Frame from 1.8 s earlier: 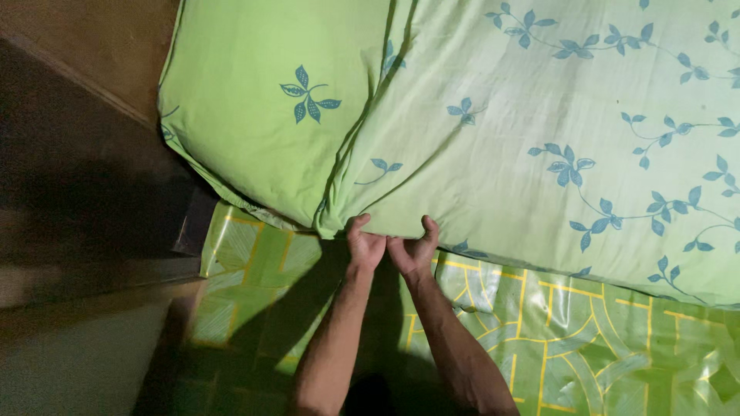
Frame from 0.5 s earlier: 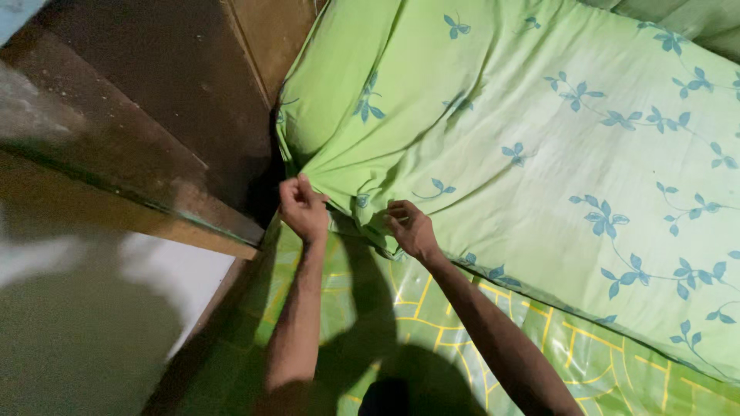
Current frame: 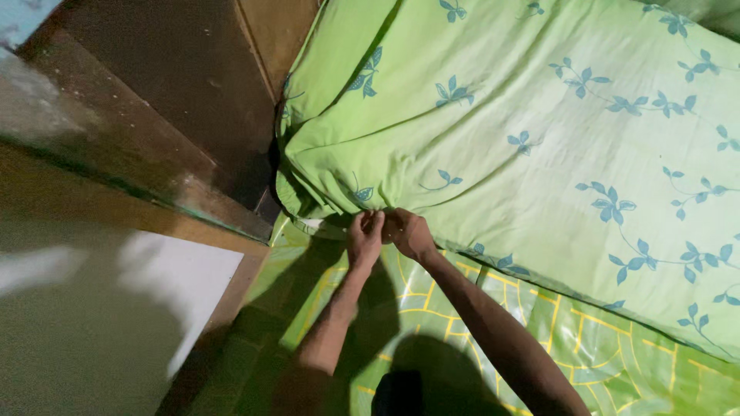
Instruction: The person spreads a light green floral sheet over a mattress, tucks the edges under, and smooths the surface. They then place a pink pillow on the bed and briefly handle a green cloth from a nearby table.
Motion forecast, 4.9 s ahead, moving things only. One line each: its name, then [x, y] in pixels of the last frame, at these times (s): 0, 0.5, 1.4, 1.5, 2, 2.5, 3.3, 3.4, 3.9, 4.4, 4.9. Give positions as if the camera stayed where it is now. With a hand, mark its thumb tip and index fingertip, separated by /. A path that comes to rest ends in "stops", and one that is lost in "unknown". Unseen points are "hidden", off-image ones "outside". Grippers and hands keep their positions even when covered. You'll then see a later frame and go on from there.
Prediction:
light green floral sheet: [538, 156] [532, 159] [531, 155] [527, 154] [531, 157] [555, 159] [556, 109] [553, 105] [533, 88] [531, 89] [557, 106]
left hand: [381, 213]/[373, 209] [377, 219]/[372, 216] [348, 207]/[342, 205] [348, 199]/[350, 194] [344, 201]/[335, 200] [352, 136]/[333, 123] [342, 132]/[333, 116] [345, 136]/[337, 128] [341, 140]/[333, 140] [334, 150]/[323, 148] [328, 138]/[339, 130]
right hand: [388, 222]/[393, 219] [400, 235]/[400, 221] [395, 228]/[400, 221] [392, 232]/[396, 223] [400, 251]/[396, 239] [411, 193]/[404, 176] [354, 99]/[348, 93] [340, 93]/[332, 82] [321, 117]/[327, 113] [318, 91]/[317, 84] [336, 76]/[335, 71]

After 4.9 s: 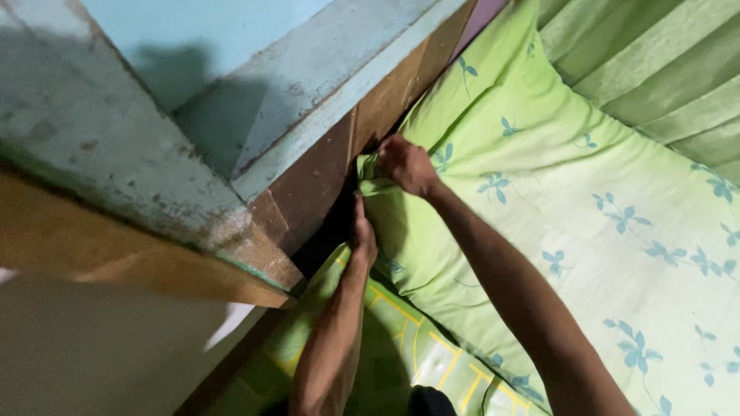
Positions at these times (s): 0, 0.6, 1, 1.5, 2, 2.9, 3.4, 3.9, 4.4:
light green floral sheet: [572, 248] [631, 300] [632, 315] [627, 305] [615, 301] [571, 272] [563, 266] [583, 267] [622, 283]
left hand: [357, 199]/[369, 195] [450, 161]/[441, 153] [439, 168]/[434, 160] [426, 164]/[425, 167] [412, 194]/[406, 179] [358, 204]/[345, 202] [370, 232]/[386, 226] [368, 211]/[362, 207] [475, 186]/[473, 179]
right hand: [384, 155]/[385, 151] [472, 96]/[471, 97] [484, 145]/[486, 132] [462, 190]/[467, 179] [452, 195]/[451, 176] [364, 203]/[380, 164] [382, 250]/[377, 238] [401, 238]/[387, 215] [485, 207]/[479, 178]

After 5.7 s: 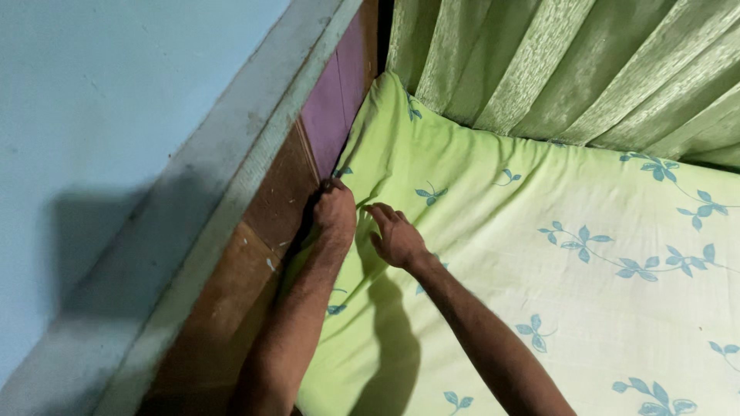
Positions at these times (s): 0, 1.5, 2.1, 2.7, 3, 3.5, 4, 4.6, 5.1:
light green floral sheet: [543, 283] [551, 275] [555, 284] [572, 282] [550, 270] [642, 320] stops
left hand: [338, 192]/[329, 181] [353, 211]/[332, 214] [336, 202]/[331, 196] [347, 218]/[336, 206] [365, 211]/[364, 200] [374, 171]/[374, 154] [395, 193]/[400, 177] [405, 219]/[411, 200] [446, 237]/[447, 223]
right hand: [373, 237]/[367, 206] [373, 235]/[364, 213] [394, 250]/[389, 229] [379, 256]/[381, 226] [373, 247]/[374, 223] [388, 213]/[387, 190] [394, 211]/[400, 188] [423, 237]/[425, 211] [496, 250]/[499, 229]

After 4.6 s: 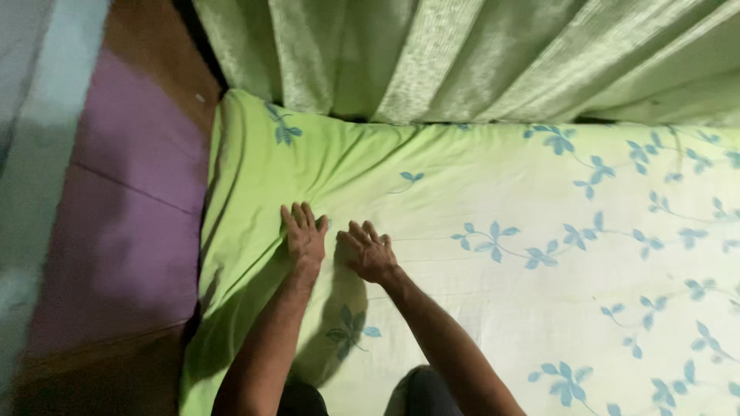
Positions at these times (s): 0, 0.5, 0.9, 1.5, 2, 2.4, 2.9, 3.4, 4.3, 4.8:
left hand: [323, 248]/[324, 220] [371, 289]/[369, 267] [443, 334]/[443, 304] outside outside unknown
right hand: [347, 266]/[343, 233] [428, 287]/[428, 257] [505, 337]/[505, 295] outside outside unknown

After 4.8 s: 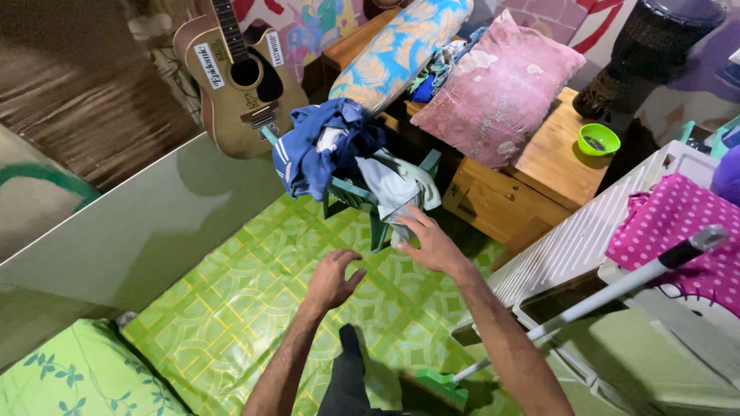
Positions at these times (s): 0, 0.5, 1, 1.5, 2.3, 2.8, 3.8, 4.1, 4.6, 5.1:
pink pillow: [499, 90] [499, 90] [499, 90] [499, 90] [456, 125] [465, 121] [466, 133] [450, 128] [366, 101] [268, 143]
left hand: [363, 272]/[359, 259] [387, 199]/[386, 189] [399, 182]/[398, 174] [410, 175]/[407, 167] [416, 157]/[397, 147] [423, 154]/[404, 144] [426, 127]/[420, 135] [407, 116]/[403, 126] [314, 100]/[307, 106] [210, 164]/[207, 175]
right hand: [399, 248]/[396, 218] [427, 186]/[432, 159] [432, 163]/[438, 139] [445, 153]/[444, 132] [459, 143]/[476, 130] [440, 125]/[448, 112] [508, 139]/[510, 143] [500, 116]/[501, 117] [416, 74]/[416, 74] [302, 97]/[302, 96]

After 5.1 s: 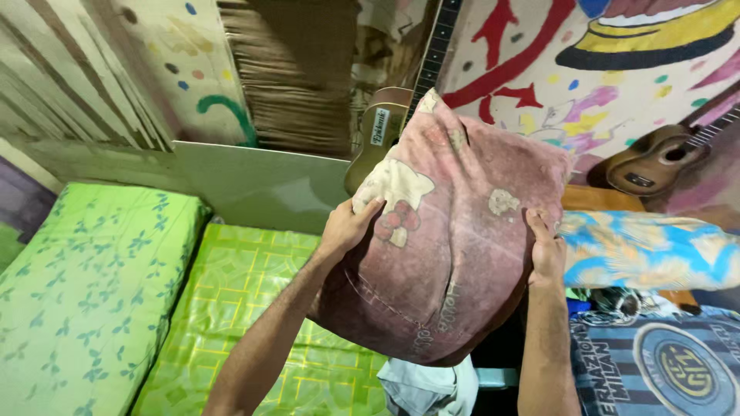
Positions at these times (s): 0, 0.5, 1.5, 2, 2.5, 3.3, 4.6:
pink pillow: [445, 237] [264, 217] outside outside outside outside outside
left hand: [380, 201]/[371, 202] [206, 205]/[211, 208] outside outside outside outside outside
right hand: [531, 213]/[532, 210] [355, 170]/[359, 167] [86, 185]/[101, 185] [26, 220]/[46, 219] [16, 266]/[40, 268] [52, 292]/[66, 292] [0, 290]/outside

